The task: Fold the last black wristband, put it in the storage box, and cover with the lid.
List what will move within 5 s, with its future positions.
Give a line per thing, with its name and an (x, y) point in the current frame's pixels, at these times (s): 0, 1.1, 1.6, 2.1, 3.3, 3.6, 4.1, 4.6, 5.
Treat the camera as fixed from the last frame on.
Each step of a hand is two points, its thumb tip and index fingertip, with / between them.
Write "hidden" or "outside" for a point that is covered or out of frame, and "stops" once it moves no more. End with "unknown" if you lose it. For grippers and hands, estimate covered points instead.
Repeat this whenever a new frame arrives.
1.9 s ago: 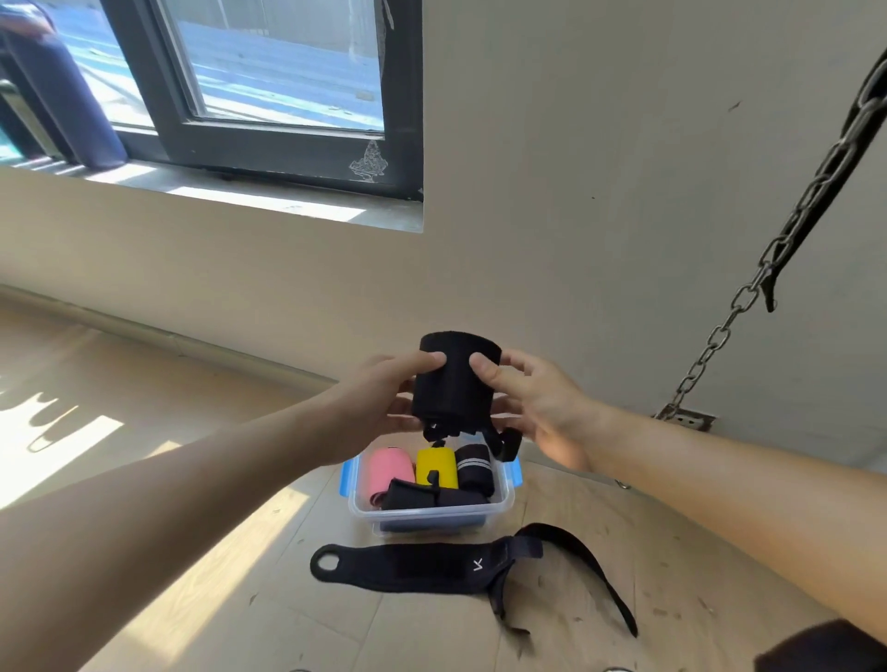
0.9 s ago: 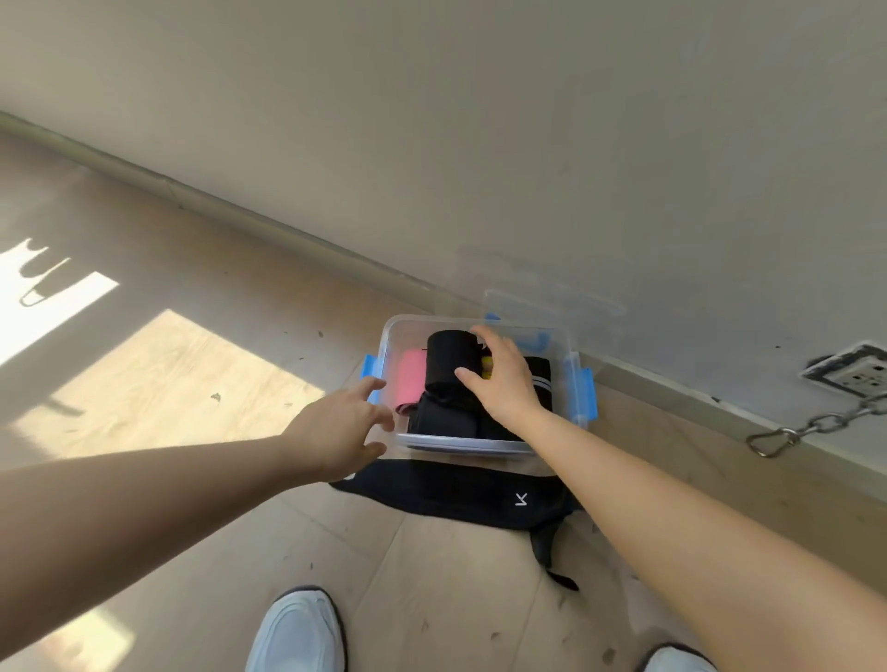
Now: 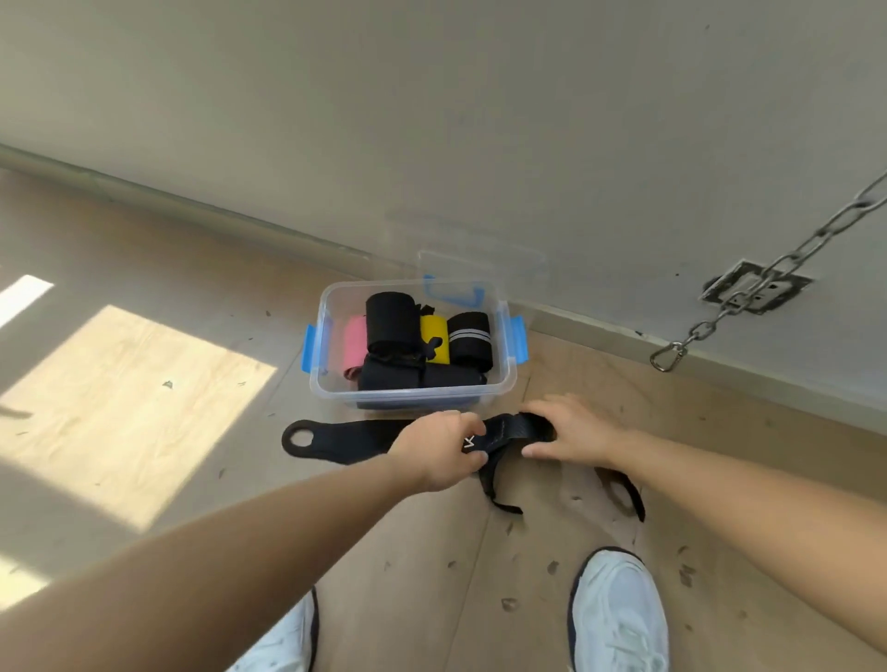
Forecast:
black wrist strap with white logo: (395, 439) (348, 460) (349, 468) (426, 418) (494, 164) (531, 223) (450, 244) (422, 302) (417, 312)
black wrist strap with thumb loop: (541, 430) (527, 434) (553, 461) (587, 386) (575, 231) (650, 224) (657, 254) (553, 268) (508, 169)
left hand: (487, 452)/(483, 428) (459, 436)/(447, 439) (461, 440)/(452, 446) (481, 361)/(462, 377) (425, 193)/(401, 90) (489, 234)/(501, 207) (438, 217)/(434, 235) (420, 229)/(450, 225) (410, 241)/(443, 238)
right hand: (520, 451)/(519, 417) (527, 470)/(518, 420) (518, 451)/(528, 446) (553, 327)/(547, 320) outside outside outside (624, 58)/(604, 109) (597, 63)/(587, 78)

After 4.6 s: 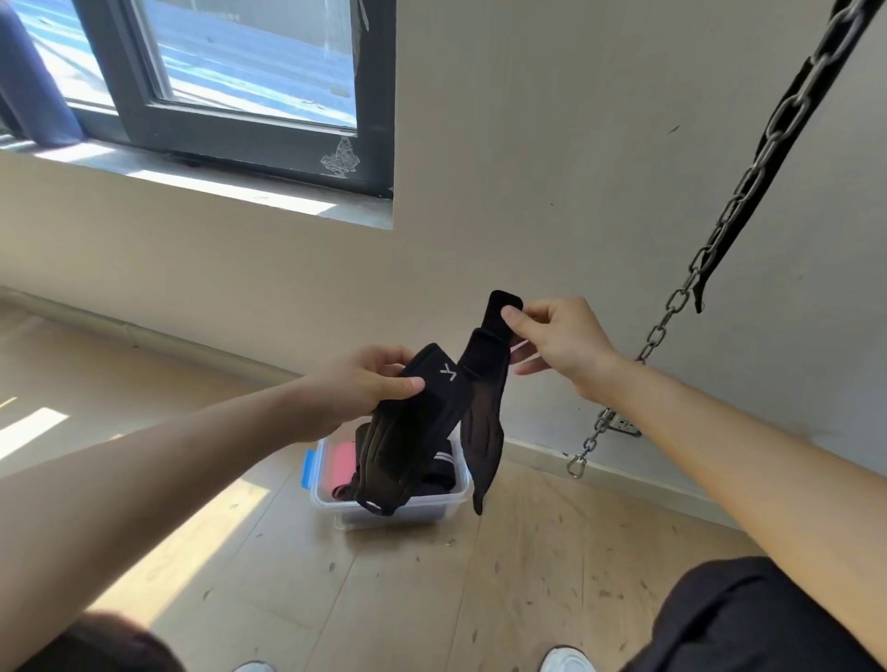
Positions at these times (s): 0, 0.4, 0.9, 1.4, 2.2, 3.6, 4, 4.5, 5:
black wrist strap with white logo: (413, 423) (408, 428) (409, 422) (409, 419) (423, 436) (408, 520) (412, 508) (487, 512) (380, 561)
black wrist strap with thumb loop: (484, 402) (461, 357) (451, 381) (438, 393) (451, 435) (419, 440) (468, 390) (453, 428) (422, 421)
left hand: (419, 383)/(433, 381) (413, 388)/(429, 386) (413, 374)/(425, 372) (409, 367)/(426, 374) (432, 404)/(451, 387) (435, 369)/(447, 372) (413, 366)/(424, 375) (421, 343)/(428, 352) (418, 320)/(423, 284)
right hand: (506, 314)/(502, 330) (496, 315)/(493, 319) (458, 345)/(450, 346) (444, 364)/(433, 361) (445, 394)/(431, 360) (458, 420)/(431, 369) (485, 372)/(486, 371) (455, 367)/(443, 354) (459, 333)/(438, 347)

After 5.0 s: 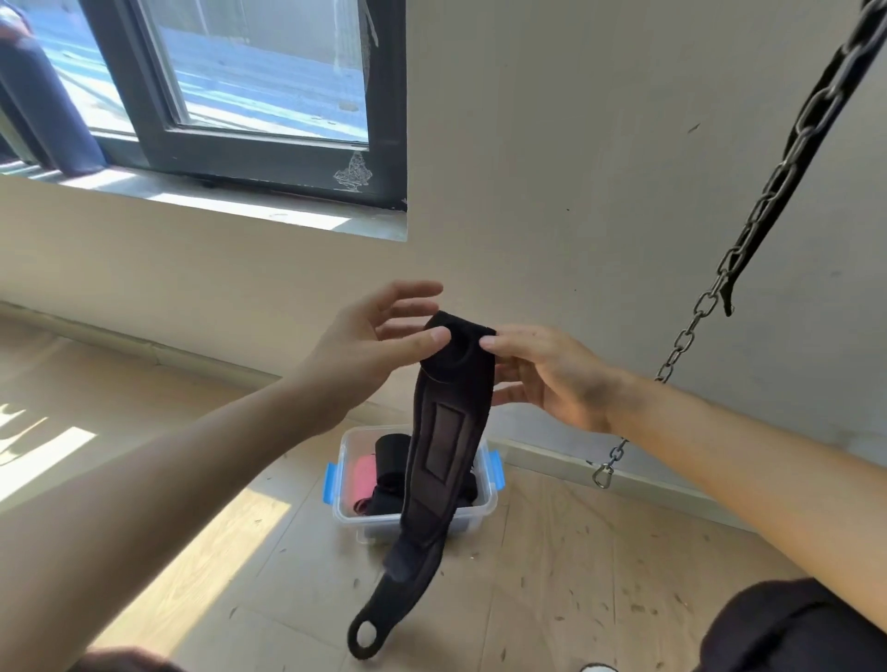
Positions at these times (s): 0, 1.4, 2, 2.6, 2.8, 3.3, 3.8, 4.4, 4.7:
black wrist strap with white logo: (409, 582) (443, 443) (482, 453) (418, 456) (457, 446) (471, 435) (443, 445) (466, 441) (436, 440)
black wrist strap with thumb loop: (446, 436) (444, 430) (478, 435) (426, 439) (457, 432) (471, 428) (447, 428) (465, 423) (443, 426)
left hand: (439, 334)/(443, 297) (442, 339)/(455, 328) (450, 334)/(464, 354) (447, 341)/(463, 320) (451, 342)/(462, 321) (462, 353)/(459, 352) (449, 358)/(442, 335) (456, 334)/(458, 344) (441, 336)/(443, 342)
right hand: (481, 345)/(459, 359) (482, 318)/(461, 334) (477, 351)/(472, 333) (474, 328)/(451, 340) (474, 333)/(458, 335) (479, 348)/(464, 334) (477, 334)/(455, 338) (470, 348)/(460, 329) (456, 350)/(448, 320)

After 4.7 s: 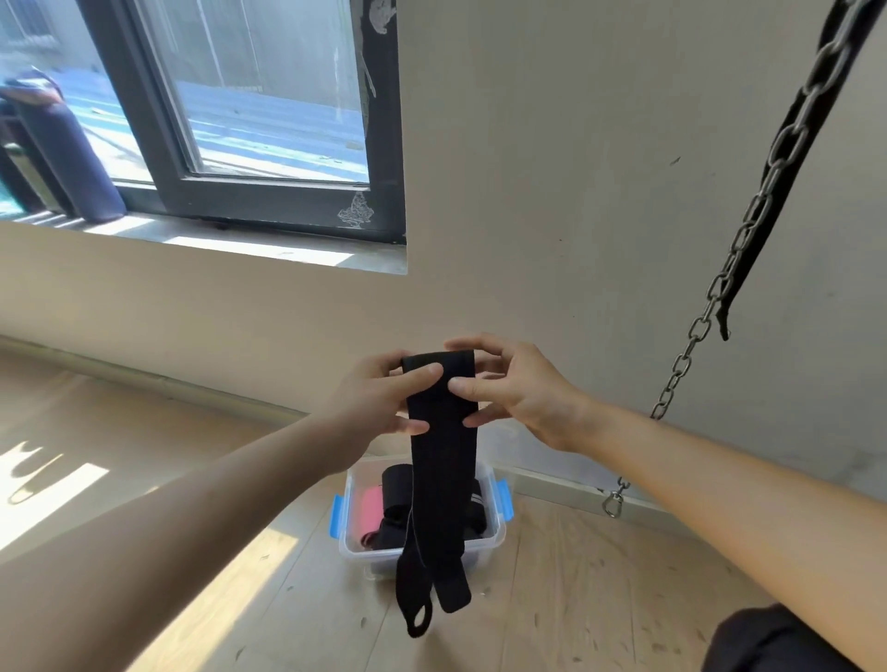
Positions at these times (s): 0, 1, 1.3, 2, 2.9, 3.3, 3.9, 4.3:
black wrist strap with white logo: (435, 471) (432, 463) (435, 444) (446, 437) (453, 433) (435, 439) (447, 437) (447, 434)
black wrist strap with thumb loop: (442, 457) (446, 456) (437, 430) (444, 430) (448, 406) (440, 405) (446, 390) (444, 380)
left hand: (438, 368)/(441, 373) (442, 371)/(447, 368) (431, 365)/(433, 347) (437, 344)/(448, 362) (451, 351)/(456, 361) (450, 361)/(449, 366) (449, 387)/(443, 347) (445, 349)/(455, 364)
right hand: (452, 381)/(444, 351) (456, 385)/(449, 355) (461, 334)/(438, 368) (454, 366)/(450, 349) (461, 347)/(449, 343) (455, 384)/(445, 350) (453, 363)/(439, 359) (450, 379)/(447, 340)

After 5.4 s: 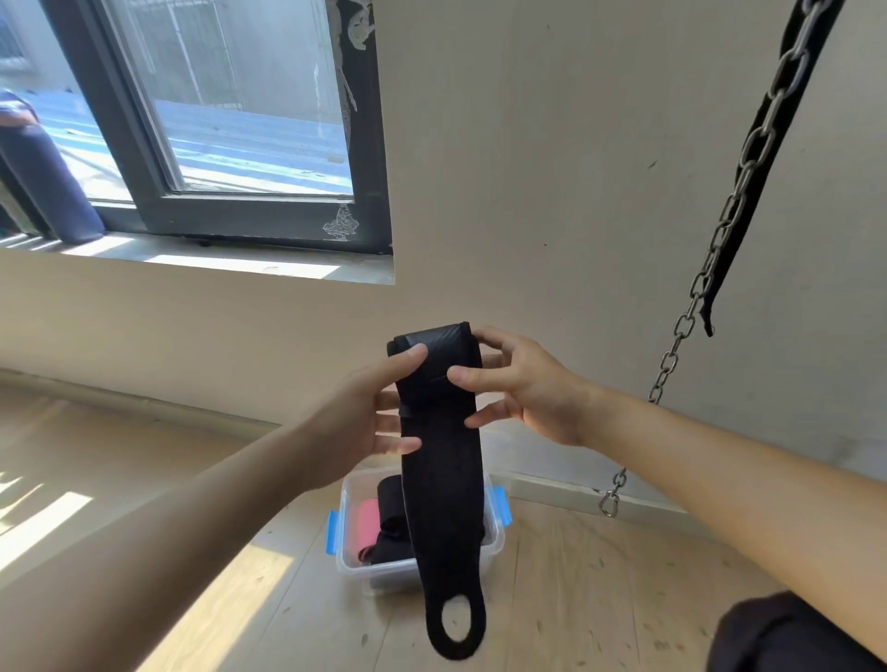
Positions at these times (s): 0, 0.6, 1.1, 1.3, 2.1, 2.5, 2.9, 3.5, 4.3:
black wrist strap with white logo: (441, 436) (429, 441) (423, 431) (422, 422) (432, 404) (416, 388) (435, 394) (431, 437) (437, 487)
black wrist strap with thumb loop: (435, 374) (426, 388) (422, 383) (419, 386) (431, 391) (416, 384) (435, 394) (431, 437) (437, 487)
left hand: (430, 356)/(451, 371) (424, 397)/(425, 353) (432, 371)/(446, 377) (432, 368)/(439, 370) (436, 380)/(445, 382) (434, 417)/(409, 359) (425, 392)/(407, 394) (436, 434)/(409, 431) (401, 558)/(402, 562)
right hand: (450, 375)/(441, 345) (455, 354)/(430, 380) (453, 389)/(443, 353) (448, 405)/(443, 352) (457, 405)/(448, 358) (453, 380)/(436, 395) (463, 391)/(463, 385) (431, 454)/(445, 433) (446, 498)/(455, 481)

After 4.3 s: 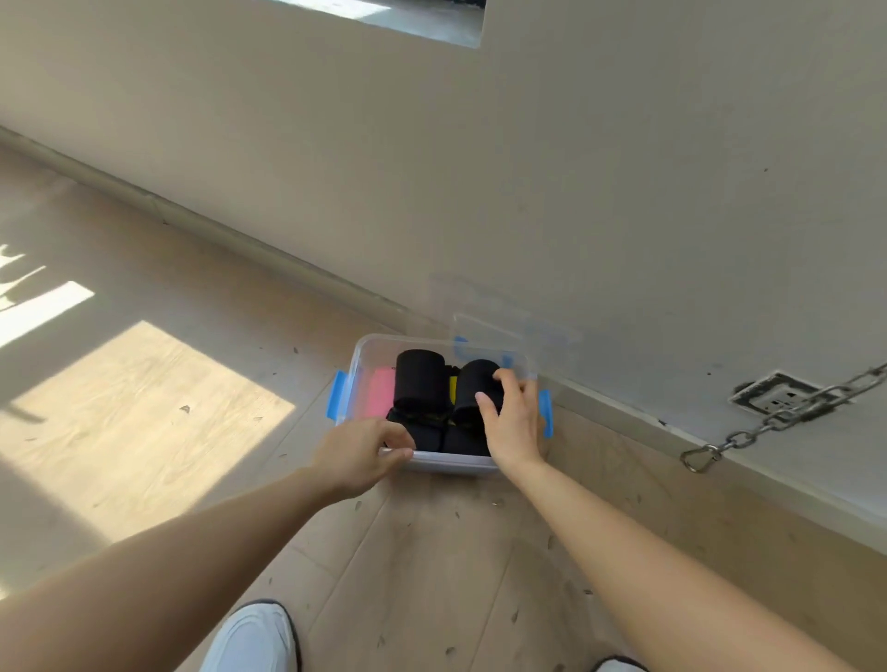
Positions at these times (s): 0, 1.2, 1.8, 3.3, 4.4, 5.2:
clear plastic lid with blue handle: (499, 333) (494, 325) (426, 371) (457, 430) (450, 424) (463, 405)
left hand: (411, 447)/(412, 451) (411, 449)/(410, 451) (348, 391)/(362, 405) (423, 483)/(421, 399) (422, 480)/(423, 400) (358, 395)/(342, 387)
right hand: (480, 393)/(494, 374) (543, 343)/(552, 331) (516, 391)/(512, 373) (519, 440)/(544, 387) (457, 447)/(476, 379) (440, 464)/(451, 382)

